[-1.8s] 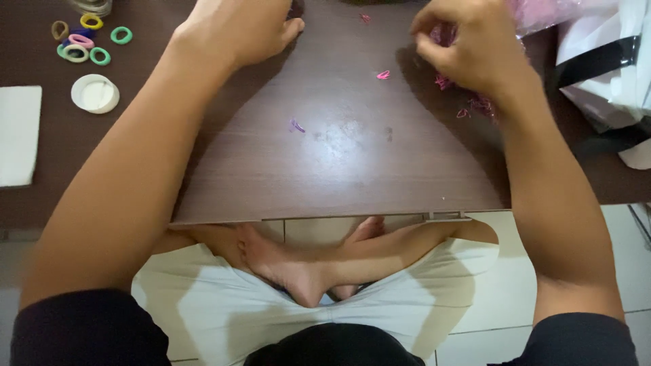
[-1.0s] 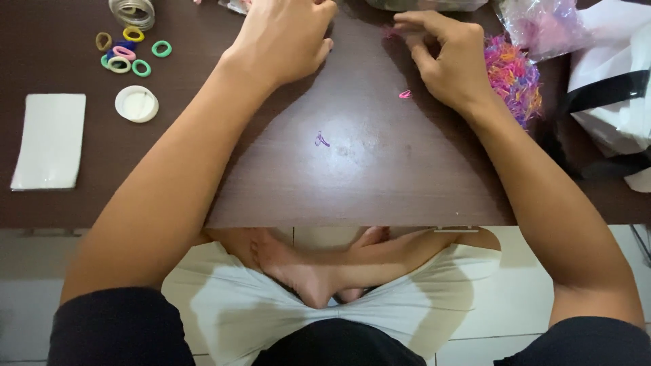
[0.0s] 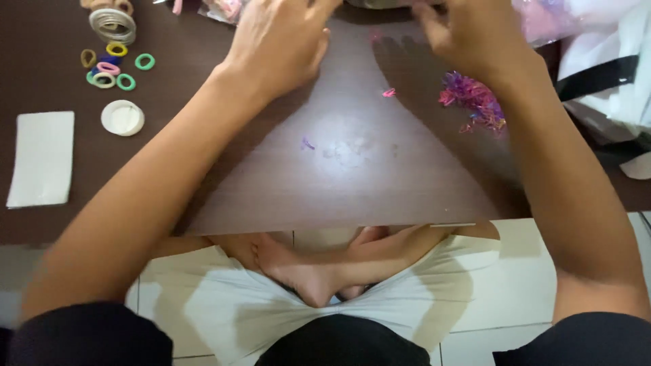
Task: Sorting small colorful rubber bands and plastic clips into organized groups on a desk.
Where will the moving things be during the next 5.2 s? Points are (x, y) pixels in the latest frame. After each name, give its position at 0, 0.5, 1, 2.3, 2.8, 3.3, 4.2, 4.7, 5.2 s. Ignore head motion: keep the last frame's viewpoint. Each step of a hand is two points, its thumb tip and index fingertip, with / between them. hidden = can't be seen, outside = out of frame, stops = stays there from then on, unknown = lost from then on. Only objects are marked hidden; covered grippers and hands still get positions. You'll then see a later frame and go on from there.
small pink rubber band: hidden hidden hidden (449, 107) (392, 90) stops
left hand: (320, 28)/outside (349, 78)/(350, 74) (339, 94)/(341, 82) (337, 94)/(341, 81) (331, 102)/(334, 90) (312, 133)/(319, 120) (312, 138)/(318, 121) (317, 128)/(319, 119) (314, 138)/(320, 117)
right hand: (421, 9)/outside (453, 53)/(458, 49) (479, 62)/(468, 53) (455, 106)/(462, 102) (393, 84)/(400, 86) (390, 89)/(393, 89) (390, 92)/(391, 90) (453, 52)/(451, 42) (484, 54)/(481, 43)

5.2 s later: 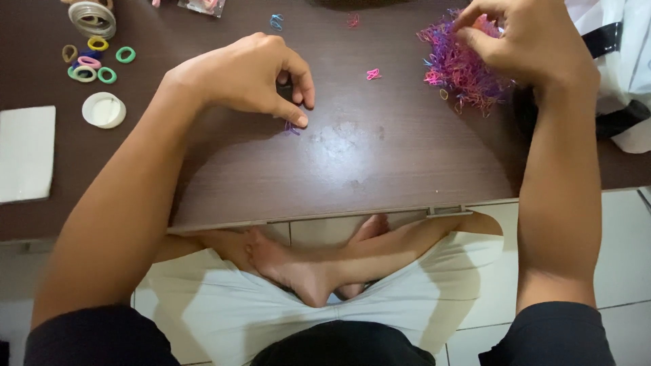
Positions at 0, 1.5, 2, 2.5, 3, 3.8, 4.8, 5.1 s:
small purple rubber band: hidden hidden (400, 56) (367, 77) (332, 77) (294, 123) stops
left hand: (297, 126)/(303, 106) (301, 121)/(302, 106) (329, 94)/(329, 69) (359, 80)/(350, 82) (314, 85)/(322, 74) (284, 117)/(286, 116) (289, 120)/(285, 116) (285, 48)/(290, 43)
right hand: (466, 36)/(463, 25) (452, 47)/(460, 43) (408, 56)/(413, 52) (372, 76)/(376, 75) (396, 53)/(395, 49) (437, 13)/(442, 20) (390, 73)/(394, 74) (390, 76)/(393, 75)

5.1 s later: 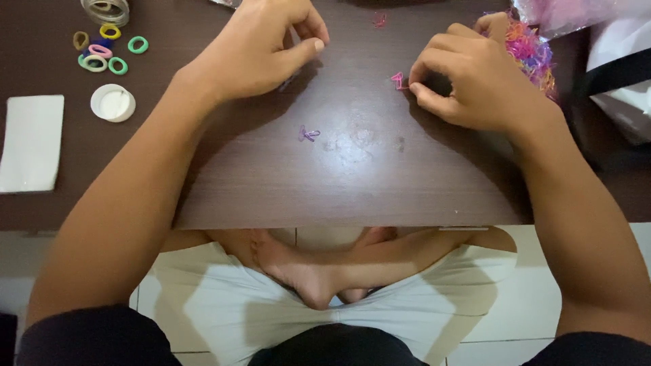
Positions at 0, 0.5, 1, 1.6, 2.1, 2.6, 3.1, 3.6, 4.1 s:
small pink rubber band: (401, 85) (402, 78) (401, 94) (400, 103) (400, 91) stops
small pink rubber band: hidden hidden hidden hidden hidden hidden hidden (448, 35) (399, 109)
left hand: (310, 49)/(316, 43) (321, 73)/(321, 65) (323, 76)/(325, 64) (323, 78)/(324, 65) (325, 79)/(324, 69) (323, 79)/(324, 62) (323, 79)/(325, 63) (321, 75)/(324, 59) (320, 75)/(320, 60)
right hand: (419, 83)/(422, 83) (423, 75)/(428, 80) (415, 98)/(423, 102) (420, 106)/(418, 104) (448, 64)/(444, 58) (493, 26)/(504, 23) (457, 42)/(471, 37) (455, 38)/(466, 34) (405, 126)/(390, 67)

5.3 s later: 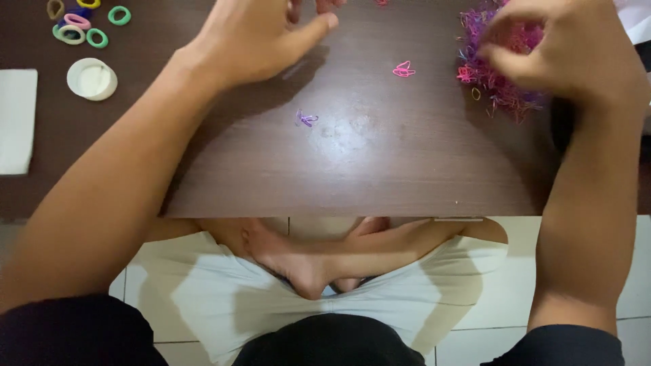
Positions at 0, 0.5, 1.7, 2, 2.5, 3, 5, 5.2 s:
small yellow rubber band: (475, 95) (473, 97) (341, 26) (223, 41) (202, 52) hidden hidden hidden
left hand: (326, 20)/(324, 11) (330, 29)/(336, 3) (327, 30)/(322, 23) (215, 34)/(217, 35) (191, 44)/(186, 39) (194, 67)/(200, 51) outside outside
right hand: (494, 52)/(491, 33) (490, 98)/(491, 84) (334, 33)/(349, 24) (369, 17)/(371, 8) (375, 25)/(376, 14) (504, 16)/(496, 0) outside outside/(529, 12)

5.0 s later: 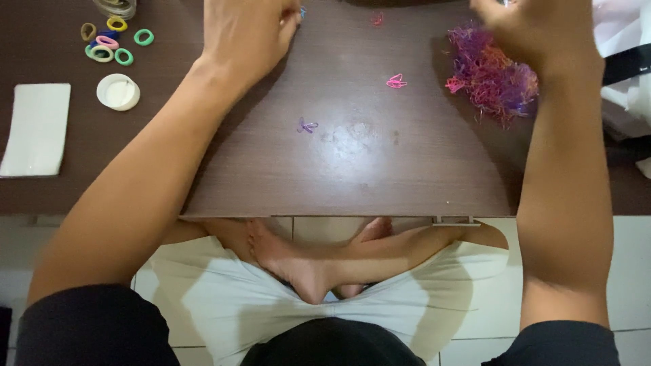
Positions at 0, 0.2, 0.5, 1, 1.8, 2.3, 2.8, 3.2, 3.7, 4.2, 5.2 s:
small red rubber band: hidden hidden (448, 42) (425, 31) (372, 16) stops
left hand: (294, 13)/(286, 15) (304, 15)/(287, 4) (300, 9)/(306, 7) (316, 16)/(305, 6) (320, 28)/(309, 11) (325, 37)/(330, 11) (332, 59)/(331, 57) stops
right hand: outside/(503, 0) (487, 8)/(514, 26) (456, 45)/(460, 29) (432, 33)/(434, 18) unknown

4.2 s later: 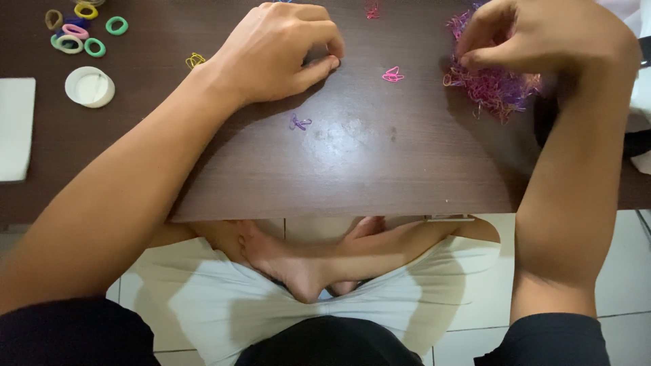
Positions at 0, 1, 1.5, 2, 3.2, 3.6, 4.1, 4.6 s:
left hand: (329, 58)/(328, 55) (330, 58)/(331, 54) (331, 59)/(332, 54) (330, 60)/(329, 54) (321, 93)/(321, 78) stops
right hand: (477, 62)/(468, 52) (448, 50)/(448, 41) (448, 45)/(447, 40) (430, 55)/(425, 50) (508, 31)/(499, 24) (472, 55)/(458, 34) (463, 49)/(462, 24) (469, 49)/(466, 34)

